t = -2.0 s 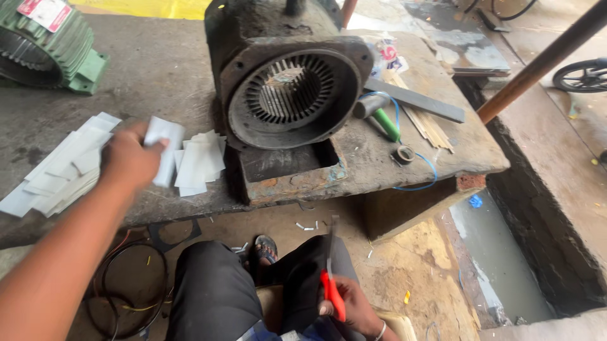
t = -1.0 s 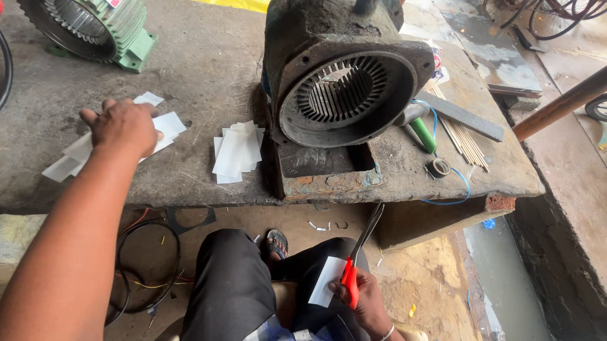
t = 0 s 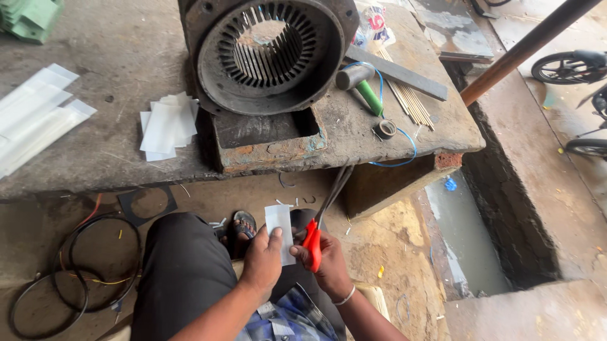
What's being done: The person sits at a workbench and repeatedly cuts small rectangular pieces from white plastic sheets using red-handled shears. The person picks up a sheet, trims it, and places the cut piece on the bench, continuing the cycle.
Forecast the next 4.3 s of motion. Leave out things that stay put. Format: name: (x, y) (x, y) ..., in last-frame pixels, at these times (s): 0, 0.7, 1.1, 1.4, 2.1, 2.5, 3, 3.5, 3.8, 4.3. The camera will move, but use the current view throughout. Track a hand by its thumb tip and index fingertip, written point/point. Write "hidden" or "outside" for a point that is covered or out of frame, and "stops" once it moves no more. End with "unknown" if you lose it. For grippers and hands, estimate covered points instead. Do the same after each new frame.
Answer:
red-handled shears: (316, 225) (318, 226) (318, 227) (319, 226) (316, 226) (286, 242) (284, 244) stops
white plastic template piece: (280, 234) (274, 223) (273, 217) (277, 220) (276, 222) (245, 207) (257, 212) (258, 212) (255, 217) (244, 240)
left hand: (278, 228)/(290, 227) (269, 208)/(279, 200) (268, 198)/(279, 191) (272, 203)/(285, 196) (272, 207)/(284, 203) (244, 207)/(254, 199) (257, 214)/(262, 198) (258, 214)/(263, 200) (257, 217)/(257, 220) (259, 230)/(265, 242)
right hand: (292, 250)/(296, 239) (292, 249)/(296, 236) (296, 251)/(301, 236) (296, 250)/(301, 237) (293, 255)/(297, 238) (289, 280)/(283, 260) (284, 282)/(280, 262) (284, 282)/(282, 264) (286, 283)/(287, 269) (283, 287)/(285, 271)

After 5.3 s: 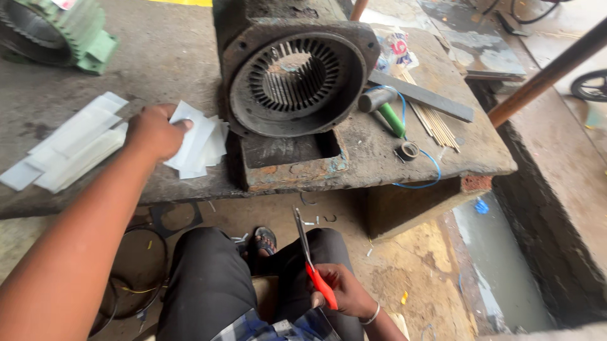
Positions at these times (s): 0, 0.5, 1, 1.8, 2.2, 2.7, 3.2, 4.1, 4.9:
red-handled shears: (310, 267) (337, 251) (344, 244) (341, 242) (341, 242) (334, 254) (331, 251) (340, 251) (315, 255)
white plastic template piece: (188, 135) (262, 236) (320, 265) (319, 262) (317, 262) (310, 275) (308, 268) (301, 245) (277, 226)
white plastic strip: hidden hidden hidden hidden (42, 106) (297, 255) (306, 252) hidden hidden
left hand: (189, 125)/(180, 114) (258, 230)/(249, 225) (148, 137)/(142, 147) (94, 141)/(57, 121) (36, 109)/(25, 106) (296, 268)/(288, 259) (314, 257)/(324, 258) (296, 229)/(309, 226) (281, 226)/(285, 225)
right hand: (311, 304)/(311, 290) (318, 289)/(315, 264) (321, 267)/(329, 263) (319, 264)/(327, 257) (318, 264)/(325, 258) (308, 278)/(317, 271) (310, 274)/(314, 263) (315, 276)/(321, 258) (311, 295)/(306, 270)

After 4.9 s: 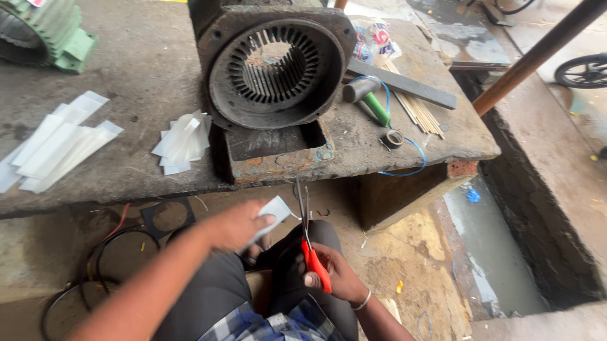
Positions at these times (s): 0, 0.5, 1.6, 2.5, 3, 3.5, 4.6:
red-handled shears: (307, 243) (296, 252) (297, 254) (295, 256) (294, 260) (301, 253) (331, 236)
white plastic template piece: (268, 217) (268, 215) (272, 221) (258, 246) (258, 259) (171, 153) (307, 262)
white plastic strip: hidden hidden hidden hidden hidden (174, 148) (166, 138)
left hand: (272, 216)/(277, 216) (266, 217)/(278, 206) (273, 222)/(280, 213) (275, 242)/(279, 248) (277, 255)/(283, 263) (171, 144)/(158, 127) (161, 165)/(153, 169)
right hand: (304, 282)/(299, 258) (296, 291)/(294, 275) (297, 290)/(298, 278) (296, 295)/(298, 280) (297, 298)/(296, 282) (299, 288)/(303, 277) (312, 262)/(319, 257)

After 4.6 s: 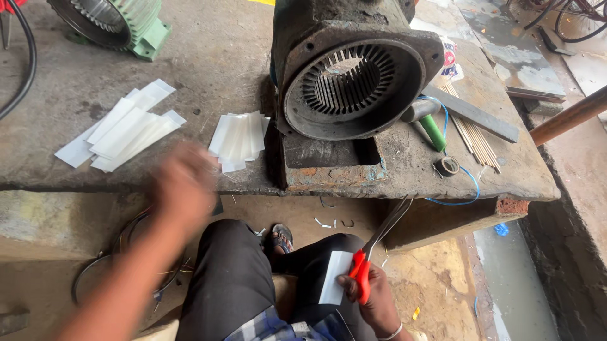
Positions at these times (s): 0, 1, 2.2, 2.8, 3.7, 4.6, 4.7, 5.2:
red-handled shears: (364, 256) (360, 252) (360, 257) (358, 255) (338, 260) (323, 271) stops
white plastic template piece: (336, 278) (333, 272) (333, 273) (319, 244) (308, 230) (304, 234) stops
white plastic strip: hidden (107, 108) (339, 260) hidden hidden hidden hidden hidden
left hand: (215, 161)/(206, 163) (103, 110)/(95, 98) (338, 264)/(345, 263) (316, 231)/(328, 233) (307, 235)/(312, 217) (301, 237)/(309, 221) stops
right hand: (342, 279)/(348, 275) (337, 273)/(344, 269) (335, 279)/(344, 277) (334, 283)/(341, 267) (327, 296)/(327, 276) (320, 310)/(318, 291) stops

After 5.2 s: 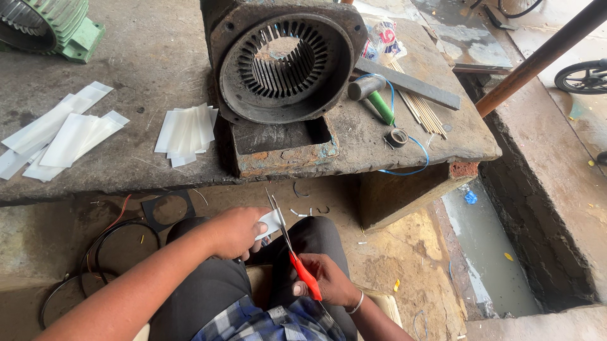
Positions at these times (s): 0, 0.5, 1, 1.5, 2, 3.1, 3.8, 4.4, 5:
red-handled shears: (292, 255) (290, 258) (287, 262) (297, 256) (304, 256) (308, 246) (328, 232) (331, 233) (297, 249)
white plastic template piece: (267, 224) (256, 251) (254, 265) (175, 131) (46, 92) (119, 150) (293, 226) (297, 228) (261, 206)
white plastic strip: (68, 140) (68, 140) (68, 140) (68, 140) (68, 140) (120, 155) (291, 221) (295, 224) hidden
left hand: (263, 227)/(271, 210) (267, 243)/(271, 249) (267, 258)/(273, 265) (172, 124)/(161, 108) (52, 88)/(40, 77) (122, 144)/(131, 152) (293, 215)/(299, 211) (299, 220)/(308, 212) (254, 213)/(266, 204)
right hand: (292, 292)/(293, 278) (294, 299)/(294, 282) (288, 302)/(293, 288) (297, 292)/(298, 278) (303, 292)/(305, 280) (301, 284)/(304, 272) (306, 257)/(310, 233) (307, 262)/(313, 242) (299, 287)/(293, 266)

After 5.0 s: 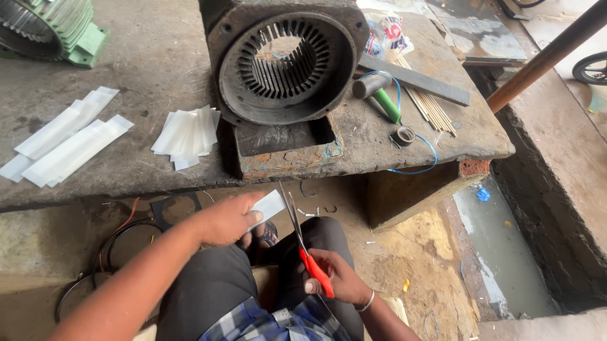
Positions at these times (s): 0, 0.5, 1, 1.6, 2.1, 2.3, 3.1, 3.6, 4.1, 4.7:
white plastic template piece: (267, 207) (273, 219) (273, 222) (262, 243) (262, 261) (254, 265) (135, 111) (67, 151) (64, 150) (85, 157)
left hand: (259, 215)/(272, 206) (261, 224)/(283, 211) (261, 227)/(281, 215) (266, 244)/(282, 238) (270, 262)/(283, 262) (259, 265)/(275, 243) (134, 105)/(125, 91) (69, 156)/(60, 136) (58, 155)/(48, 134) (73, 177)/(81, 136)
right hand: (305, 290)/(300, 268) (301, 291)/(299, 273) (301, 292)/(300, 276) (299, 293)/(302, 278) (300, 299)/(300, 282) (305, 297)/(304, 284) (307, 291)/(308, 279) stops

